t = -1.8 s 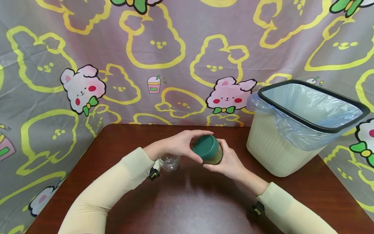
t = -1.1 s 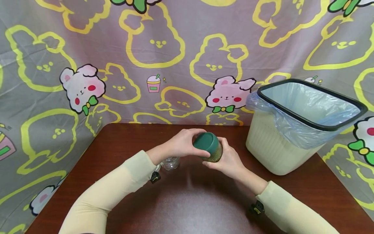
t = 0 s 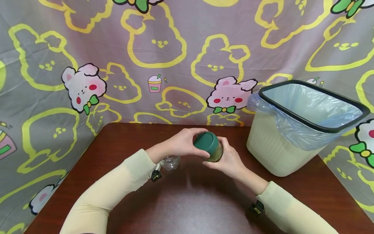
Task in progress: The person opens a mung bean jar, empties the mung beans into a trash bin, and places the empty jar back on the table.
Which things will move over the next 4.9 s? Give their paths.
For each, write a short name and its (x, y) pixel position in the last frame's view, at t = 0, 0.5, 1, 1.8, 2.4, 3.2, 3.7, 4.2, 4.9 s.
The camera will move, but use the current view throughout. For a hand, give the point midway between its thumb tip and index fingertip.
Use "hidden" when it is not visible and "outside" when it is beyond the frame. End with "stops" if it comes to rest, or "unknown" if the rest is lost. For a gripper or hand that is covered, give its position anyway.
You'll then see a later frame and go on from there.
clear jar of mung beans: (214, 151) (216, 150) (215, 151) (215, 150) (214, 150) (215, 149) (223, 151) (230, 150) (233, 151)
green jar lid: (206, 144) (207, 143) (206, 144) (207, 142) (206, 141) (195, 133) (196, 138) (201, 154) (199, 164)
left hand: (209, 144) (209, 142) (209, 145) (210, 143) (210, 140) (200, 129) (200, 137) (204, 154) (203, 164)
right hand: (209, 150) (210, 150) (209, 151) (210, 149) (209, 149) (214, 150) (222, 153) (229, 152) (232, 152)

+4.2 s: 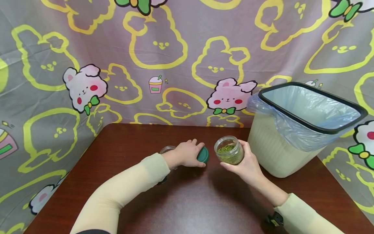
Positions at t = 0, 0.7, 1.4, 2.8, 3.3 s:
clear jar of mung beans: (230, 151) (233, 152) (235, 151) (302, 102) (328, 77)
green jar lid: (201, 155) (199, 164) (199, 165) (196, 163) (196, 163)
left hand: (205, 155) (203, 164) (203, 166) (227, 127) (267, 108)
right hand: (229, 152) (232, 153) (234, 152) (297, 104) (325, 77)

